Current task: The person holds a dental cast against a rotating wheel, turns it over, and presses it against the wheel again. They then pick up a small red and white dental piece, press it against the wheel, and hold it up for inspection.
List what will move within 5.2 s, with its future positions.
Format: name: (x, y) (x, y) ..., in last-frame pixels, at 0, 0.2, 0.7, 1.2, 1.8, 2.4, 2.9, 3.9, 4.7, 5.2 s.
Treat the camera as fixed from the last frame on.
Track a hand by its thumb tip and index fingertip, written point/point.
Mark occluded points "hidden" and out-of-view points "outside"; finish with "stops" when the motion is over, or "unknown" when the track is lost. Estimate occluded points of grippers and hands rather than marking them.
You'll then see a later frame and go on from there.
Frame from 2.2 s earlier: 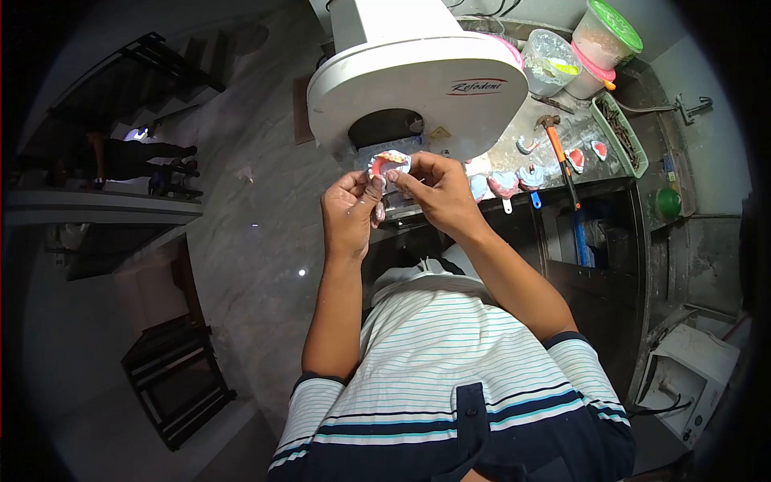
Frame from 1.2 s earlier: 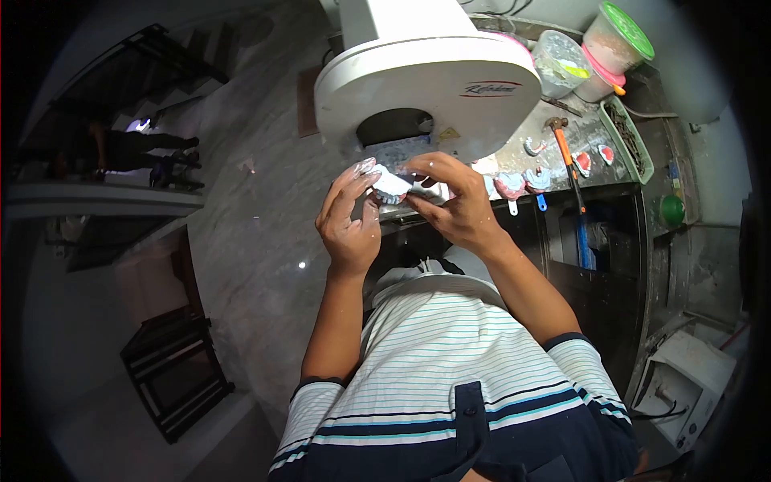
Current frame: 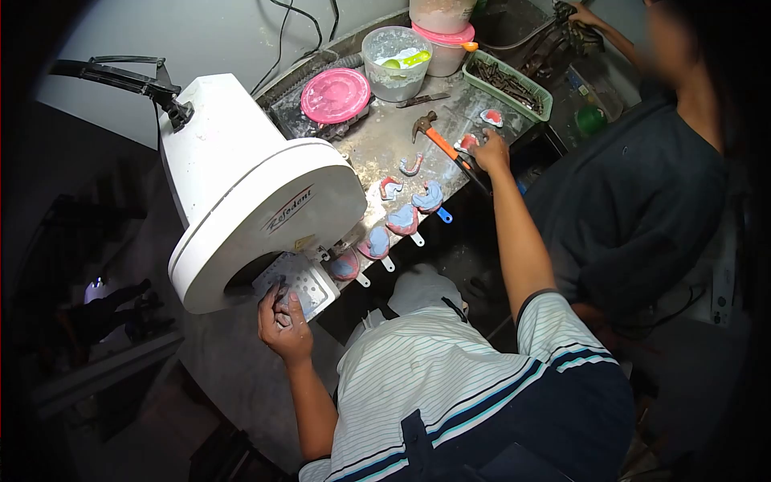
dental cast with red palate and teeth: (467, 143) (468, 143) (315, 317) (260, 301) (258, 291) (259, 291) (257, 289) (259, 287) (261, 285) (261, 299)
left hand: (292, 293)/(278, 284) (291, 293)/(277, 285) (336, 321)/(310, 294) (280, 308)/(259, 304) (278, 299)/(261, 290) (255, 309)/(263, 295) (254, 300)/(263, 293) (252, 296)/(262, 289) (250, 293)/(261, 285) (271, 304)/(256, 295)
right hand: (470, 144)/(482, 131) (463, 149)/(475, 137) (335, 307)/(317, 293) (269, 286)/(270, 286) (275, 274)/(273, 273) (267, 283)/(268, 279) (270, 281)/(266, 273) (267, 277)/(270, 271) (277, 273)/(275, 272) (281, 291)/(276, 271)

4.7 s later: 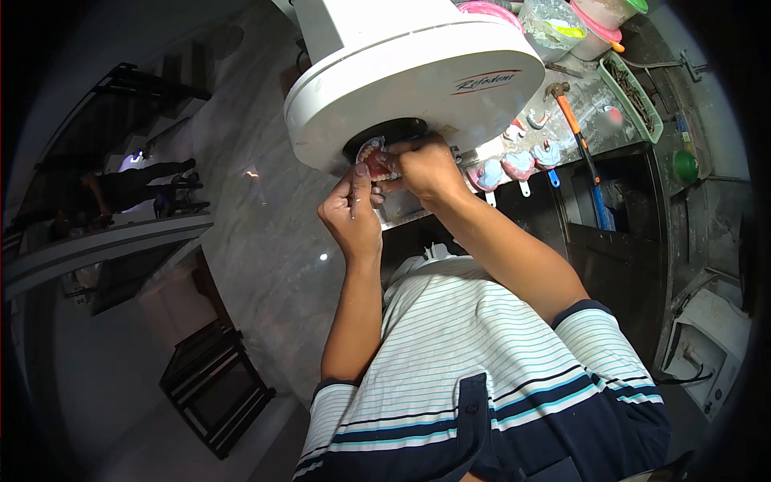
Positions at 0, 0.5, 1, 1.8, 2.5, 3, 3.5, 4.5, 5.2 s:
dental cast with red palate and teeth: (376, 161) (386, 169) (391, 174) (403, 180) (392, 166) (390, 166) (386, 165) (384, 158) (385, 156)
left hand: (361, 165)/(371, 164) (383, 185)/(369, 170) (384, 194)/(373, 174) (398, 204)/(382, 186) (379, 188)/(371, 177) (377, 185)/(367, 172) (366, 183)/(357, 182) (385, 192)/(365, 169) (378, 189)/(368, 172)
right hand: (387, 161)/(382, 160) (400, 175)/(403, 152) (414, 177)/(410, 152) (418, 204)/(423, 168) (408, 184)/(403, 150) (408, 179)/(401, 151) (395, 184)/(400, 152) (385, 179)/(405, 154) (381, 178)/(403, 153)

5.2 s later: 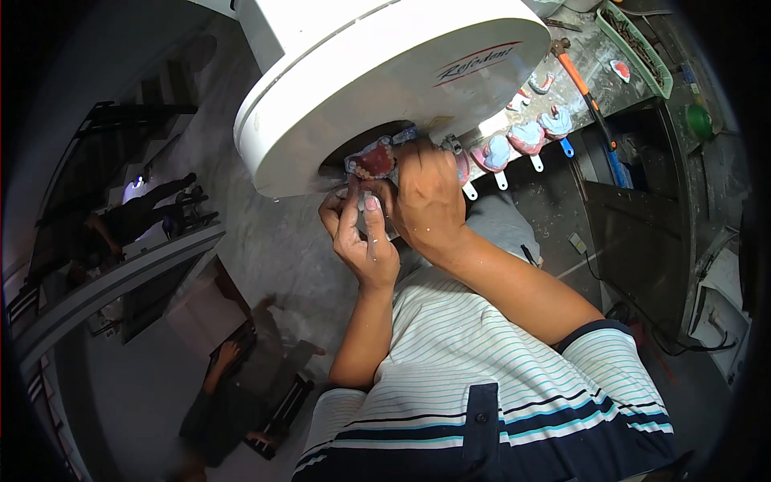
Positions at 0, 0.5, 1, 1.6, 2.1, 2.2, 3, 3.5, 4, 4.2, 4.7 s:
dental cast with red palate and teeth: (373, 160) (374, 160) (371, 161) (384, 187) (385, 204) (388, 204) (371, 171) (369, 169) (364, 164) (363, 161) (360, 158)
left hand: (372, 200)/(359, 179) (369, 199)/(358, 177) (370, 197)/(358, 176) (367, 214)/(374, 205) (380, 216)/(368, 199) (378, 220)/(364, 205) (377, 189)/(361, 193) (383, 189)/(361, 194) (375, 182)/(354, 182) (372, 179)/(352, 177) (367, 175)/(350, 171)
right hand: (373, 185)/(393, 154) (373, 182)/(394, 158) (371, 183)/(395, 162) (395, 206)/(410, 175) (398, 213)/(388, 196) (403, 211)/(394, 191) (390, 167)/(382, 150) (389, 163)/(385, 151) (388, 160)/(385, 151) (387, 159)/(386, 148) (382, 160)/(385, 148)

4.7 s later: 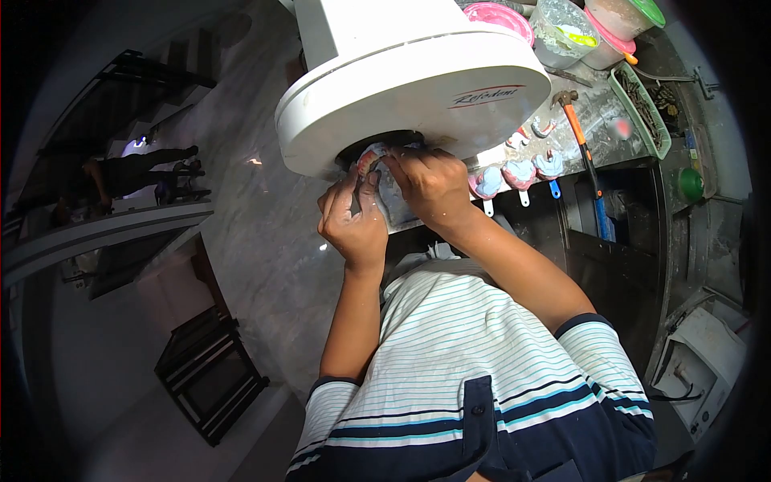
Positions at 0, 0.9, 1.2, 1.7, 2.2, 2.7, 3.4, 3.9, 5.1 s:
dental cast with red palate and teeth: (370, 158) (372, 154) (372, 154) (372, 152) (380, 183) (375, 168) (372, 160) (373, 156) (389, 200)
left hand: (372, 175)/(358, 167) (370, 169)/(358, 160) (371, 170)/(359, 162) (368, 165)/(356, 158) (374, 195)/(366, 185) (366, 181)/(358, 168) (363, 179)/(348, 191) (362, 174)/(348, 187) (382, 210)/(370, 195)
right hand: (388, 164)/(394, 154) (391, 160)/(397, 150) (391, 159)/(399, 151) (388, 157)/(398, 148) (405, 180)/(401, 164) (397, 170)/(391, 158) (393, 165)/(393, 156) (392, 161)/(394, 151) (405, 219)/(408, 191)

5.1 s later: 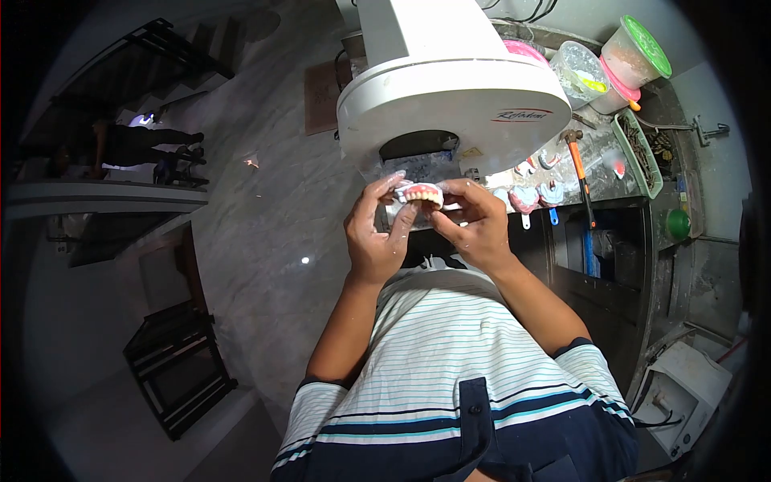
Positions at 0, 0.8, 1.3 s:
dental cast with red palate and teeth: (420, 194) (428, 214) (418, 187)
left hand: (414, 202)/(406, 186) (417, 207)/(419, 206) (405, 187)/(404, 183)
right hand: (431, 216)/(438, 190) (435, 231)/(439, 199) (422, 186)/(419, 191)

